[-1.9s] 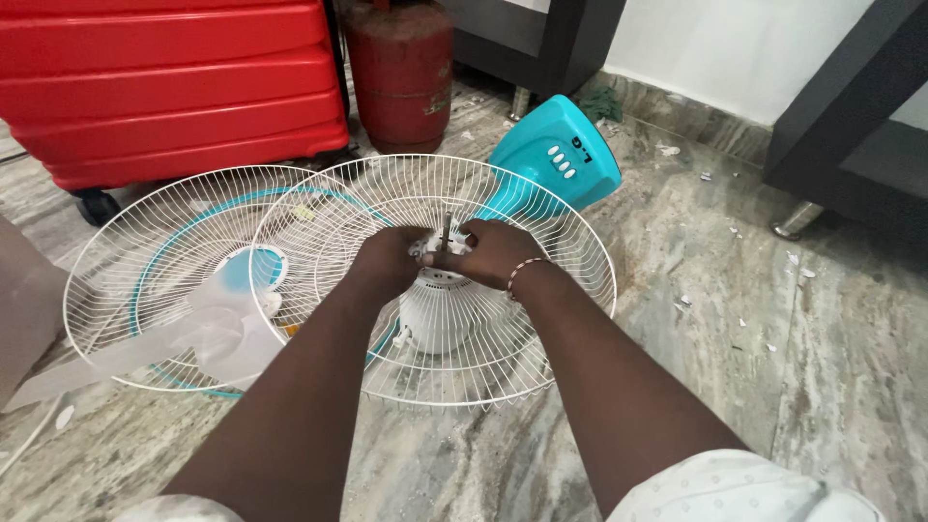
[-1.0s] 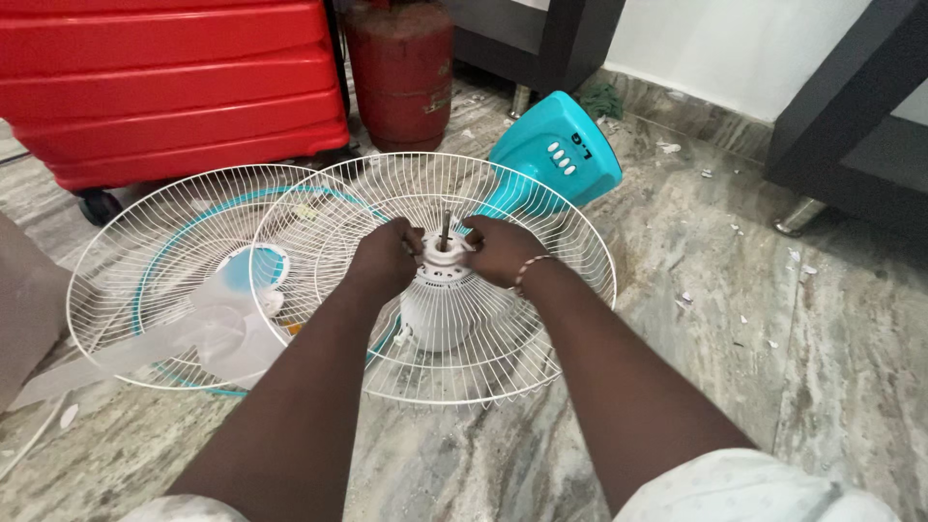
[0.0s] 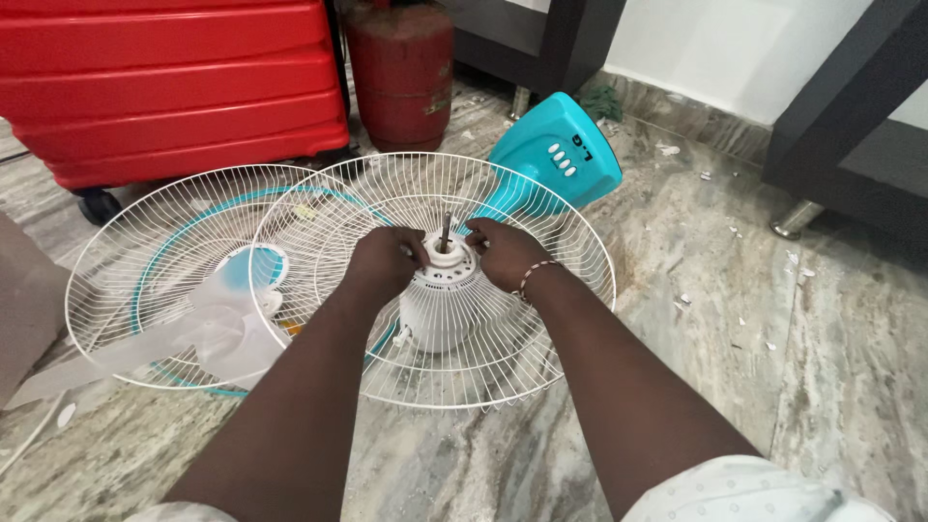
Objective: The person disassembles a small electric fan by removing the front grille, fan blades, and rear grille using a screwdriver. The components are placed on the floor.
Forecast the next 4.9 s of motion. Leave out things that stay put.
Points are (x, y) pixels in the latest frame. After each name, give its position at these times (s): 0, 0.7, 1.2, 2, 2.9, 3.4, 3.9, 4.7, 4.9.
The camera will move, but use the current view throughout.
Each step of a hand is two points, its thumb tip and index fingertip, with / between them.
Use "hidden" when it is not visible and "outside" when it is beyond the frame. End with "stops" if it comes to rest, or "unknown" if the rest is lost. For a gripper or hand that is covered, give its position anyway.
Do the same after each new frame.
white plastic lock nut: (445, 254) (444, 248) (446, 236) (454, 239) (415, 226) (247, 236) (231, 318) (212, 317) (207, 318)
teal fan base with white motor: (515, 200) (515, 200) (515, 200) (515, 200) (511, 200) (497, 205) stops
left hand: (424, 261)/(418, 247) (422, 260)/(418, 239) (450, 249)/(433, 227) (444, 224)/(444, 235) (405, 217)/(413, 207) (227, 196)/(242, 212) (216, 305)/(208, 310) (201, 296)/(191, 289) (236, 221)/(259, 242)
right hand: (468, 254)/(468, 219) (460, 256)/(463, 224) (444, 251)/(467, 222) (443, 276)/(474, 192) (443, 269)/(441, 231) (395, 271)/(436, 238) stops

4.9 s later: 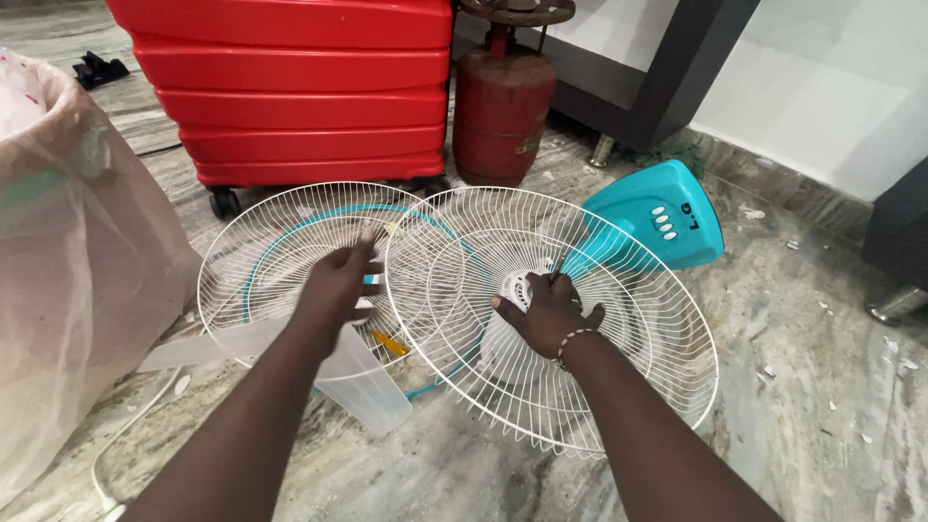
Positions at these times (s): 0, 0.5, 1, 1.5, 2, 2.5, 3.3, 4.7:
white plastic lock nut: (317, 321) (306, 323) (306, 323) (306, 323) (306, 323) (306, 323) (306, 323) (221, 314)
white rear wire grille: (545, 312) (537, 311) (546, 311) (556, 318) (602, 334) (645, 387) (661, 375) (661, 375)
teal fan base with white motor: (600, 251) (609, 254) (615, 257) (622, 261) (646, 272) (664, 296) (660, 315) (660, 315)
translucent fan blade: (328, 352) (328, 352) (328, 352) (328, 352) (328, 352) (328, 352) (328, 352) (218, 356)
left hand: (366, 240)/(374, 259) (400, 284)/(406, 267) (414, 275)/(420, 264) (433, 289)/(445, 292) (533, 337)/(508, 322) (573, 375)/(540, 350) (539, 401)/(519, 417) (242, 339)/(223, 309)
right hand: (492, 302)/(530, 279) (516, 319)/(539, 254) (554, 319)/(562, 277) (569, 295)/(576, 283) (638, 312)/(631, 314) (670, 381)/(662, 381) (513, 299)/(514, 291) (401, 337)/(401, 335)

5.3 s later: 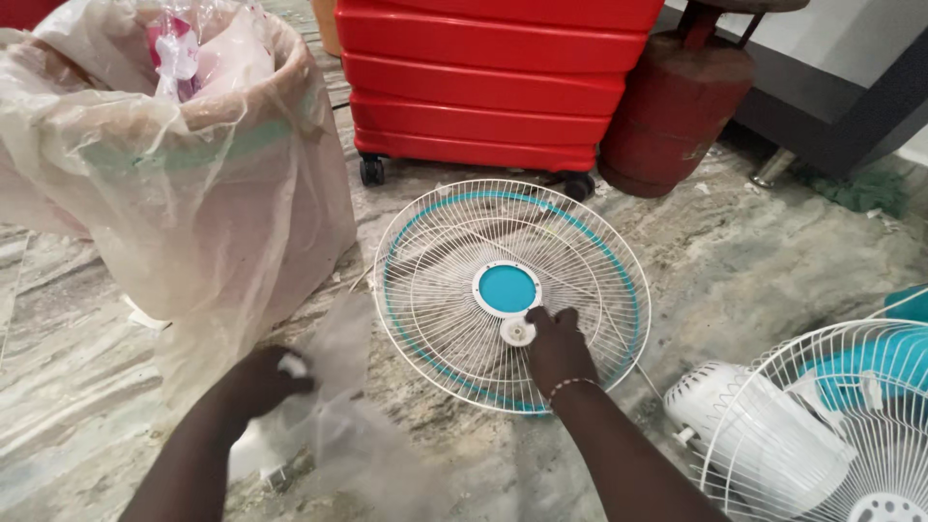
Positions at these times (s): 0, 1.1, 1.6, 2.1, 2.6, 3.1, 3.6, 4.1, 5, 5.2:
white plastic lock nut: (293, 365) hidden hidden (302, 383) stops
front wire grille with teal hub: (508, 289) (508, 289) (493, 294) (509, 336) (506, 339) (509, 337) stops
translucent fan blade: (307, 413) (339, 412) stops
yellow screwdriver: hidden (373, 355) (442, 372) (466, 452) (526, 343) (525, 307) (517, 278) (511, 274) stops
round white blade cap: (516, 331) (354, 378) (364, 482) hidden hidden hidden hidden hidden hidden hidden
left hand: (314, 387)/(303, 367) (336, 324)/(330, 327) (387, 308)/(372, 291) (477, 333)/(473, 310) (493, 362)/(481, 327) (495, 360)/(481, 309) stops
right hand: (541, 339)/(535, 312) (373, 389)/(366, 374) (432, 402)/(435, 391) (444, 440)/(432, 419) (515, 356)/(532, 334) (530, 306)/(532, 304) (506, 281)/(514, 279) (501, 275)/(509, 269) stops

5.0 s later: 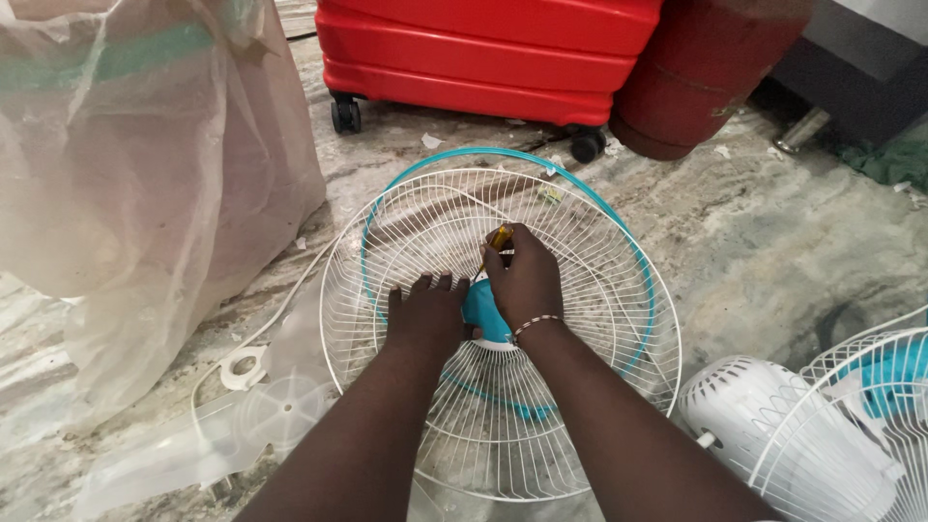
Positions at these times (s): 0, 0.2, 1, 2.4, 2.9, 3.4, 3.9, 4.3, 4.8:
yellow screwdriver: (496, 244) (495, 241) (496, 242) (493, 231) (493, 242) (487, 247) (473, 235) (475, 235) (489, 228)
left hand: (479, 339)/(464, 277) (478, 339)/(462, 279) (481, 337)/(465, 275) (485, 344)/(472, 283) (480, 342)/(465, 278) (480, 343)/(465, 282) (483, 338)/(463, 283) (482, 338)/(470, 287) (477, 312)/(473, 293)
right hand: (483, 249)/(494, 242) (481, 250)/(490, 242) (489, 250)/(494, 223) (486, 242)/(495, 224) (479, 245)/(493, 237) (486, 254)/(477, 239) (465, 244)/(471, 230) (465, 240)/(472, 219) (480, 234)/(476, 212)

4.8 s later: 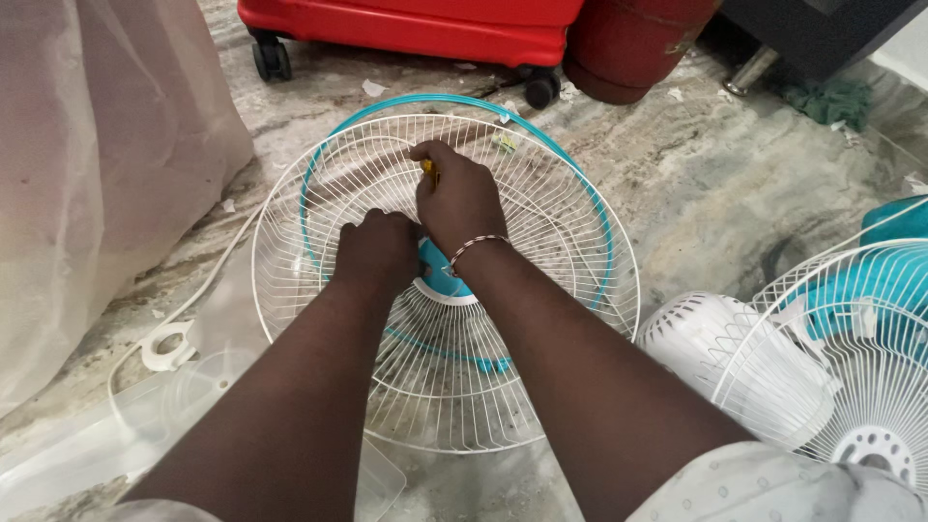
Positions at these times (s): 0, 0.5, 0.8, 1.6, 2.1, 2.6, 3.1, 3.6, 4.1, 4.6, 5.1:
yellow screwdriver: (429, 173) (433, 182) (436, 184) (474, 202) (493, 205) (514, 217) (513, 220) (510, 220) (507, 223) (505, 221) (507, 215)
left hand: (425, 268)/(421, 249) (416, 254)/(421, 243) (419, 252)/(422, 236) (417, 232)/(416, 232) (438, 243)/(429, 238) (475, 281)/(479, 235) (485, 298)/(487, 249) stops
right hand: (419, 179)/(414, 154) (426, 183)/(417, 151) (431, 173)/(435, 142) (477, 187)/(477, 158) (496, 186)/(499, 159) (520, 195)/(524, 169) (517, 200)/(522, 174) (505, 202)/(520, 186) (496, 200)/(524, 195) (495, 208)/(513, 195) (500, 201)/(502, 182)

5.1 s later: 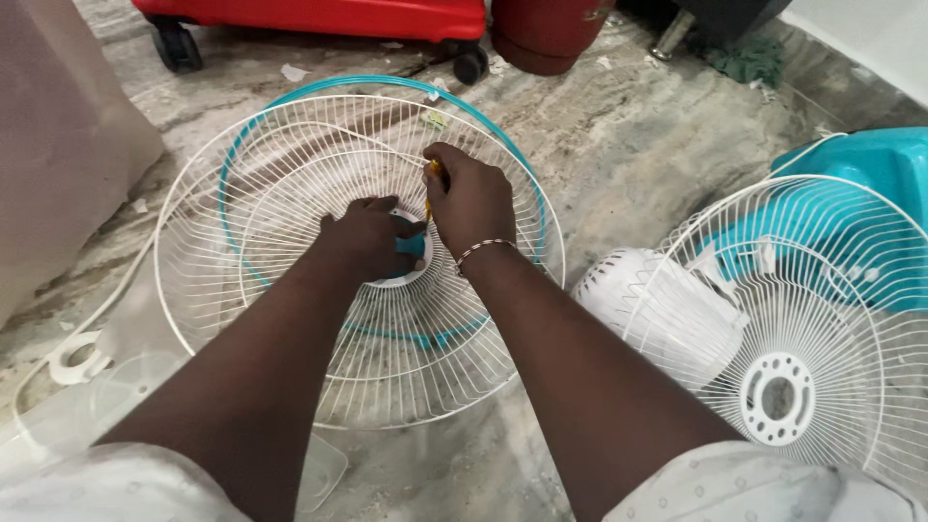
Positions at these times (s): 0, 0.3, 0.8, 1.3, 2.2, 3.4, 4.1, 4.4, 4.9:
yellow screwdriver: (432, 186) (433, 179) (435, 187) (437, 194) (438, 183) (428, 181) (432, 172) (457, 158) (467, 186)
left hand: (421, 274)/(422, 230) (430, 271)/(417, 230) (426, 272)/(415, 233) (425, 273)/(420, 227) (426, 271)/(415, 230) (424, 243)/(409, 225) (424, 237)/(411, 225) (412, 238)/(403, 231) (373, 232)/(369, 228)
right hand: (424, 171)/(425, 152) (419, 182)/(426, 156) (423, 175)/(407, 154) (425, 181)/(422, 157) (420, 183)/(420, 158) (414, 185)/(414, 153) (419, 178)/(418, 146) (448, 159)/(451, 131) (467, 160)/(469, 135)

